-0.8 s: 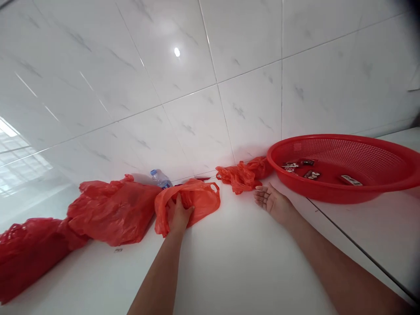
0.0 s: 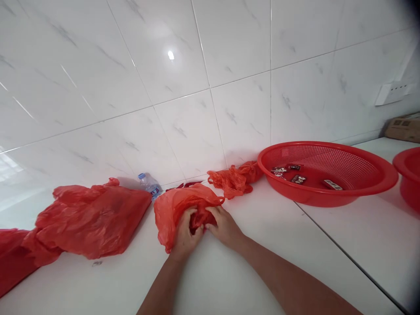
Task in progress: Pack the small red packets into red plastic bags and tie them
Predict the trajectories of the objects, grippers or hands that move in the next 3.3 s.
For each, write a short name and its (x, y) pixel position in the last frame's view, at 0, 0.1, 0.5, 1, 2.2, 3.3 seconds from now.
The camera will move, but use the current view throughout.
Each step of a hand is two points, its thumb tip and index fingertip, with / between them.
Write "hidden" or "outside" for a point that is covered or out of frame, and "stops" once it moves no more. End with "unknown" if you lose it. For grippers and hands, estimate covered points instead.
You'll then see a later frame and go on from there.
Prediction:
red plastic bag stuffed with bags: (184, 210) (184, 211) (187, 209) (181, 209) (167, 213) (167, 213)
red plastic bag: (230, 183) (230, 183) (230, 183) (233, 186) (210, 231) (226, 222)
left hand: (199, 225)/(199, 213) (198, 223)/(195, 208) (198, 217)/(189, 201) (206, 225)/(208, 212) (199, 226)/(204, 227) (216, 239)/(213, 240)
right hand: (208, 226)/(205, 211) (211, 225)/(207, 220) (228, 210)/(223, 202) (233, 205)/(229, 193) (241, 232)/(242, 227) (251, 212)/(249, 212)

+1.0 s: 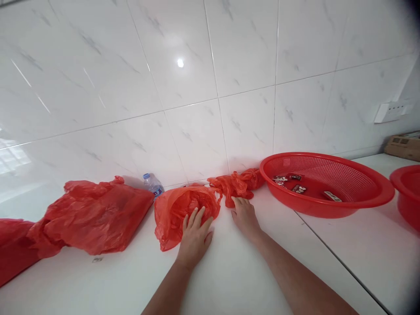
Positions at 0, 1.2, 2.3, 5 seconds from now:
red plastic bag stuffed with bags: (184, 210) (174, 211) stops
red plastic bag: (235, 191) (212, 233) (228, 226) (231, 247)
left hand: (207, 228)/(210, 215) (202, 227)/(206, 229) (218, 241)/(215, 242) (215, 249)/(219, 226)
right hand: (235, 210)/(231, 198) (242, 236)/(243, 232) (252, 217)/(251, 217) unknown

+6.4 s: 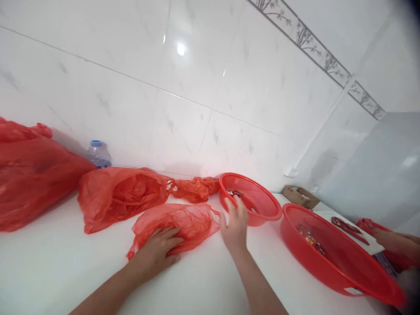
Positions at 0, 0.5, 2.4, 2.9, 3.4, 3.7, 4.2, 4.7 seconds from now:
red plastic bag: (177, 225) (179, 227) (172, 245) (172, 250) (171, 255) (173, 264) (175, 259) (176, 259)
red plastic colander basket: (251, 199) (251, 208) (235, 248) stops
bunch of small red packets: (234, 194) (234, 194) hidden hidden (226, 199) (176, 234) (167, 245) (167, 245)
left hand: (176, 256)/(186, 242) (175, 252)/(186, 244) (133, 224)/(136, 216) (133, 229)/(140, 216) stops
right hand: (224, 214)/(225, 200) (246, 235)/(242, 225) unknown

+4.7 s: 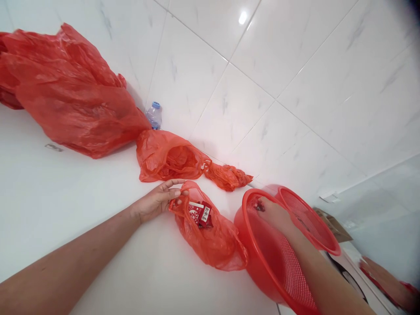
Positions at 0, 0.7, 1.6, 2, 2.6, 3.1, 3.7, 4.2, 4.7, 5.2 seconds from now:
red plastic bag: (210, 231) (209, 232) (210, 230) (209, 230) (251, 201) (243, 227) (216, 221) (212, 208) (205, 210) (207, 215)
red plastic colander basket: (279, 254) (288, 254) outside (336, 244) stops
bunch of small red packets: (200, 215) (200, 215) (200, 215) (200, 215) (253, 225) (241, 247) (228, 239) (215, 216) (208, 214) (211, 219)
left hand: (180, 193)/(185, 181) (180, 193)/(185, 182) (182, 193)/(185, 182) (180, 193)/(182, 182) (288, 140)/(292, 107) (238, 177)/(238, 138) (210, 199)/(210, 192) (203, 183)/(204, 183) (202, 186)/(200, 185) (204, 187)/(205, 190)
right hand: (258, 206)/(259, 205) (242, 236)/(239, 215) (317, 312)/(312, 284) (243, 259)/(248, 245) (328, 232)/(314, 228) (295, 242)/(286, 222) (240, 212)/(228, 195) (236, 192)/(232, 189) (226, 189)/(220, 192) (224, 194)/(225, 198)

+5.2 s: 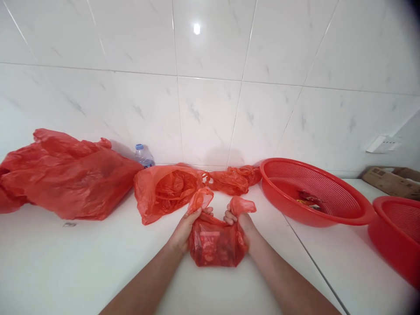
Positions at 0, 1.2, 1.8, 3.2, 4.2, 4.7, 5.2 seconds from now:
red plastic bag: (217, 239) (212, 253) (213, 263) (218, 260) (231, 249) (246, 263) (178, 262)
bunch of small red packets: (215, 248) (210, 259) (212, 268) (219, 265) hidden hidden hidden
left hand: (203, 208)/(207, 211) (198, 208)/(199, 222) (211, 213)/(214, 213) (214, 230)/(215, 229) (262, 297)/(263, 304) (256, 289)/(255, 248) (166, 281)/(170, 259)
right hand: (229, 206)/(233, 210) (227, 206)/(224, 231) (208, 222)/(211, 221) (224, 222)/(215, 214) (234, 207)/(234, 203) (239, 203)/(235, 200) (230, 204)/(230, 191)

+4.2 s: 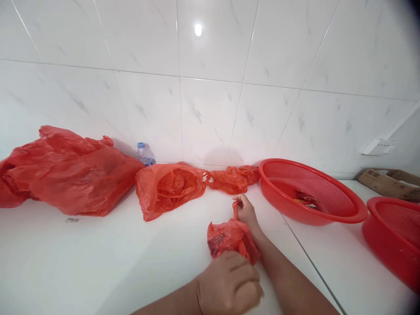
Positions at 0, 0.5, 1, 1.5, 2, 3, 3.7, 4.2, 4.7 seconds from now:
red plastic bag: (231, 240) (246, 250) (180, 255) (45, 263) stops
red plastic bag: (228, 180) (228, 180) (228, 180) (233, 188) (224, 209) (210, 205) (226, 211) (223, 218) (221, 221)
left hand: (259, 287)/(260, 294) (253, 281)/(253, 243) (167, 274)/(171, 253) unknown
right hand: (234, 205)/(234, 201) (238, 201)/(234, 198) (230, 203)/(230, 190) (242, 199)/(237, 199) (231, 222)/(229, 223) (244, 205)/(244, 204) (263, 194)/(258, 190) (226, 215)/(220, 215) unknown

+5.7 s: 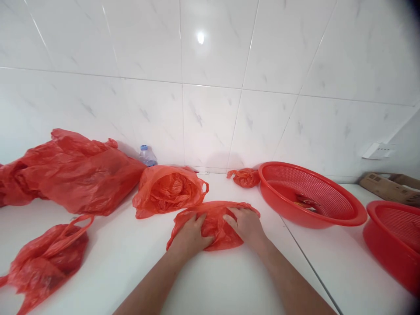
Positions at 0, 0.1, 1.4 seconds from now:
left hand: (211, 237)/(208, 215) (212, 240)/(210, 215) (226, 257)/(221, 226)
right hand: (226, 215)/(227, 211) (227, 211)/(227, 210) (252, 225)/(244, 213)

